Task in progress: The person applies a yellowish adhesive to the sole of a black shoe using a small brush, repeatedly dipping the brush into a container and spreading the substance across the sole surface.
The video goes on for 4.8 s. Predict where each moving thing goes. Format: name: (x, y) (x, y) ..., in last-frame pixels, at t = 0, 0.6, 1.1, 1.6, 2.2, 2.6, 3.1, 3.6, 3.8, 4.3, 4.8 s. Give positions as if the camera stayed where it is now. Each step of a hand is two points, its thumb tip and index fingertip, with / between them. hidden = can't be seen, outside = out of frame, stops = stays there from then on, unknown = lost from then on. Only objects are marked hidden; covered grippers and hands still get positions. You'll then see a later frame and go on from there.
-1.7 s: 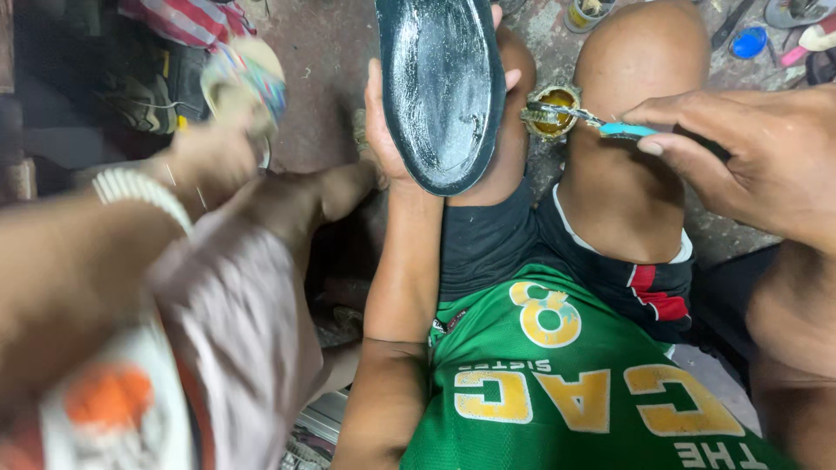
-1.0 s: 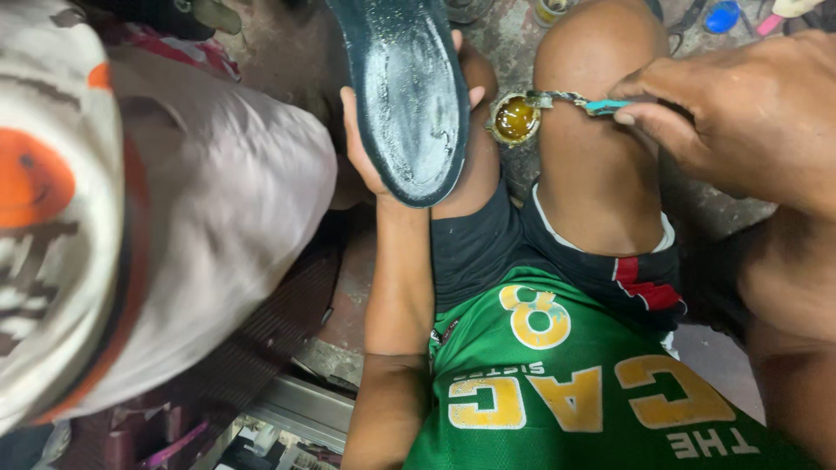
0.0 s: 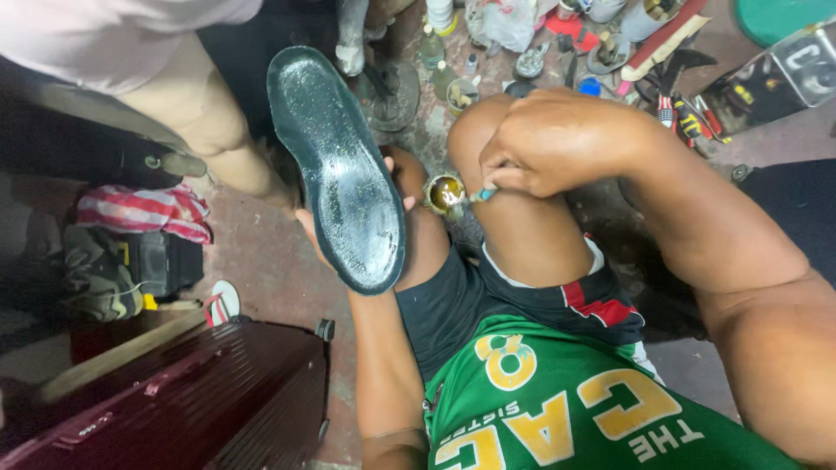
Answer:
black rubber shoe sole: (338, 163) (339, 156) (330, 144) (355, 155) (346, 151) (340, 150) (334, 138) (309, 150) (317, 152) (326, 155) (328, 159)
small teal-handled brush: (486, 195) (520, 168) (401, 212) (396, 188) (415, 217) (432, 191) (386, 206) (408, 237) (377, 207) (381, 190) (387, 205)
left hand: (290, 216)/(343, 155) (288, 206)/(337, 141) (287, 208)/(344, 143) (306, 201)/(352, 139) (294, 200)/(338, 131) (289, 202)/(337, 130) (287, 208)/(338, 137) (272, 214)/(317, 143) (280, 213)/(322, 143) (283, 217)/(334, 147) (283, 217)/(333, 150)
right hand: (504, 182)/(495, 180) (550, 155)/(522, 154) (430, 230)/(409, 203) (423, 207)/(398, 180) (439, 226)/(412, 207) (462, 201)/(435, 180) (414, 224)/(381, 201) (445, 247)/(408, 227) (411, 221)/(376, 203) (416, 200)/(385, 186) (425, 213)/(388, 200)

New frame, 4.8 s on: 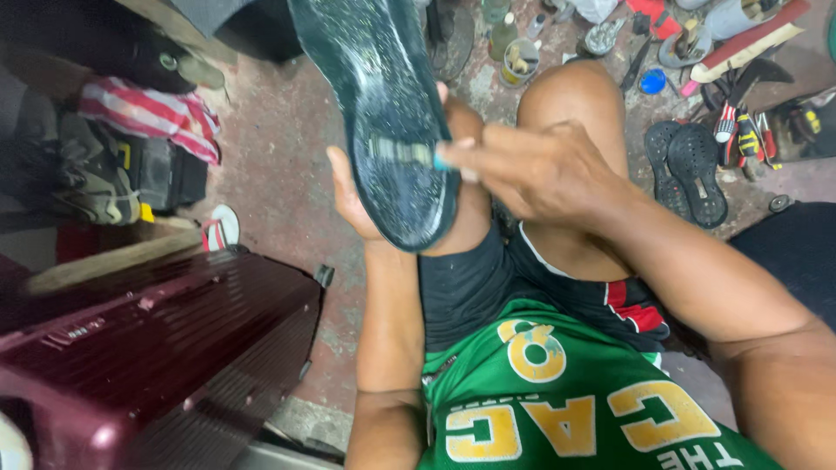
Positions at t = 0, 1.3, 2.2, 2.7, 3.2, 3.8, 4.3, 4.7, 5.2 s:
black rubber shoe sole: (385, 89) (331, 107) (378, 84) (388, 89) (388, 96) (395, 103) (374, 99) (336, 97) (341, 99)
small teal-handled brush: (441, 157) (660, 143) (581, 168) (588, 170) (579, 169) (586, 171) (471, 177) (457, 208) (465, 205)
left hand: (323, 146)/(392, 80) (287, 169)/(333, 94) (323, 132)/(375, 46) (333, 137)/(385, 52) (335, 143)/(388, 57) (343, 144)/(398, 60) (335, 161)/(405, 88) (302, 164)/(356, 81) (304, 173)/(348, 92)
right hand: (481, 174)/(446, 151) (693, 148)/(659, 139) (616, 172)/(585, 164) (620, 176)/(585, 166) (612, 175)/(578, 166) (628, 178)/(584, 164) (500, 208)/(478, 168) (499, 230)/(458, 196) (504, 228)/(469, 197)

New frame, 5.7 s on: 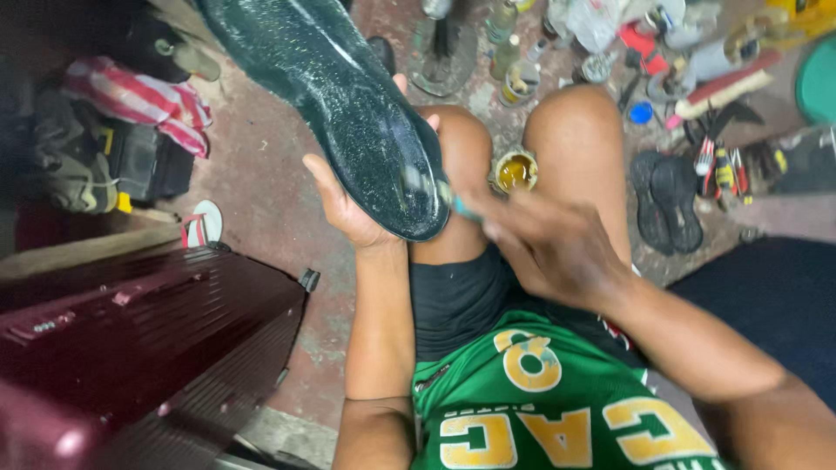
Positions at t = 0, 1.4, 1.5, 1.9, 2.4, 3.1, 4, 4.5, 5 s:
black rubber shoe sole: (342, 89) (337, 110) (345, 110) (343, 117) (312, 114) (343, 109) (364, 109) (373, 110) (368, 123)
small teal-handled brush: (461, 206) (458, 218) (457, 193) (474, 240) (526, 168) (709, 207) (473, 177) (469, 172) (484, 215)
left hand: (300, 156)/(348, 80) (324, 159)/(328, 96) (333, 165)/(335, 97) (323, 164)/(346, 96) (296, 165)/(322, 106) (290, 162)/(351, 88) (314, 157)/(380, 84) (360, 169)/(345, 100) (356, 185)/(349, 108)
right hand: (489, 230)/(464, 190) (484, 237)/(462, 204) (476, 223)/(460, 186) (502, 259)/(486, 223) (537, 177)/(558, 179) (694, 215)/(667, 191) (492, 198)/(478, 168) (496, 201)/(479, 168) (502, 233)/(484, 205)

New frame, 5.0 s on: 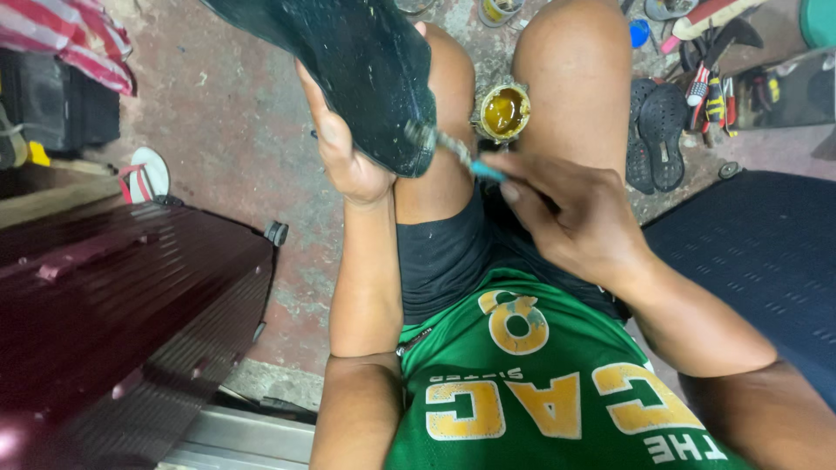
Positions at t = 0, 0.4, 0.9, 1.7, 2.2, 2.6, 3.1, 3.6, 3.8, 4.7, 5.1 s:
black rubber shoe sole: (342, 46) (318, 42) outside (224, 4) (289, 4) outside outside outside outside (258, 15) (273, 16)
small teal-handled brush: (483, 170) (473, 170) (504, 119) (571, 133) (583, 130) (689, 138) (437, 144) (437, 166) (460, 172) (444, 186) (438, 183)
left hand: (329, 130)/(316, 24) (294, 121)/(341, 19) (228, 67)/outside (175, 91)/outside (235, 100)/(294, 10) (226, 84)/outside (273, 68)/outside (282, 75)/outside (265, 88)/(329, 22) (239, 127)/(281, 9) (226, 105)/outside
right hand: (504, 192)/(484, 158) (490, 186)/(472, 153) (533, 148)/(502, 89) (602, 164)/(607, 143) (625, 138)/(602, 121) (748, 128)/(708, 118) (477, 174)/(446, 139) (470, 182)/(437, 151) (492, 185)/(464, 148) (468, 197)/(446, 163) (470, 194)/(442, 162)

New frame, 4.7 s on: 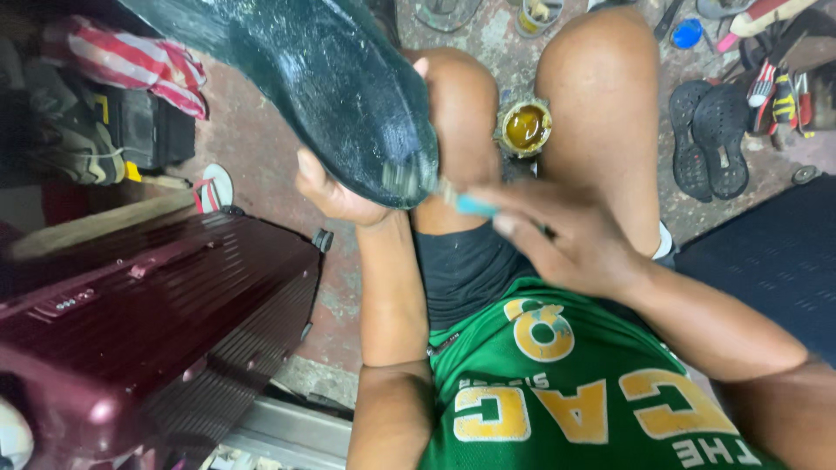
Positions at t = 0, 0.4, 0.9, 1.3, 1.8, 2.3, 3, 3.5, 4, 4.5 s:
black rubber shoe sole: (316, 63) (328, 62) (320, 62) (326, 56) (359, 63) (341, 62) (387, 71) (367, 79) (362, 76) (348, 80)
small teal-handled brush: (473, 205) (468, 202) (597, 164) (553, 134) (662, 173) (597, 161) (457, 211) (488, 175) (497, 180) (480, 207)
left hand: (297, 156)/(335, 56) (287, 137)/(336, 42) (288, 147)/(339, 49) (293, 148)/(342, 49) (294, 127)/(358, 46) (283, 136)/(338, 40) (316, 130)/(377, 74) (313, 143)/(370, 79) (334, 163)/(341, 75) (295, 136)/(348, 56)
right hand: (496, 216)/(475, 185) (498, 213)/(471, 183) (622, 187)/(613, 149) (573, 141)/(600, 142) (717, 161)/(670, 155) (624, 183)/(620, 154) (503, 232)/(469, 205) (525, 205)/(499, 182) (523, 202)/(509, 171) (497, 225)/(478, 196)

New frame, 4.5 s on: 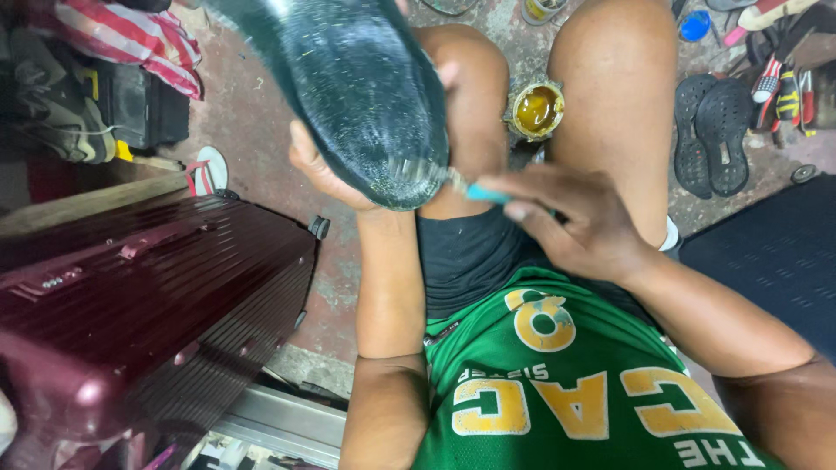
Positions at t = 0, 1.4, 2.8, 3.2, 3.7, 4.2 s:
black rubber shoe sole: (346, 59) (342, 51) (332, 41) (356, 44) (361, 50) (360, 36)
small teal-handled brush: (483, 193) (495, 190) (566, 106) (653, 170) (486, 115) (493, 126)
left hand: (292, 118)/(346, 33) (312, 137)/(333, 66) (291, 122)/(344, 48) (327, 118)/(321, 38) (311, 121)/(374, 36) (327, 129)/(354, 41)
right hand: (501, 212)/(481, 182) (512, 211)/(494, 173) (579, 112)/(596, 114) (691, 158)/(650, 144) (502, 142)/(488, 105) (521, 164)/(504, 129)

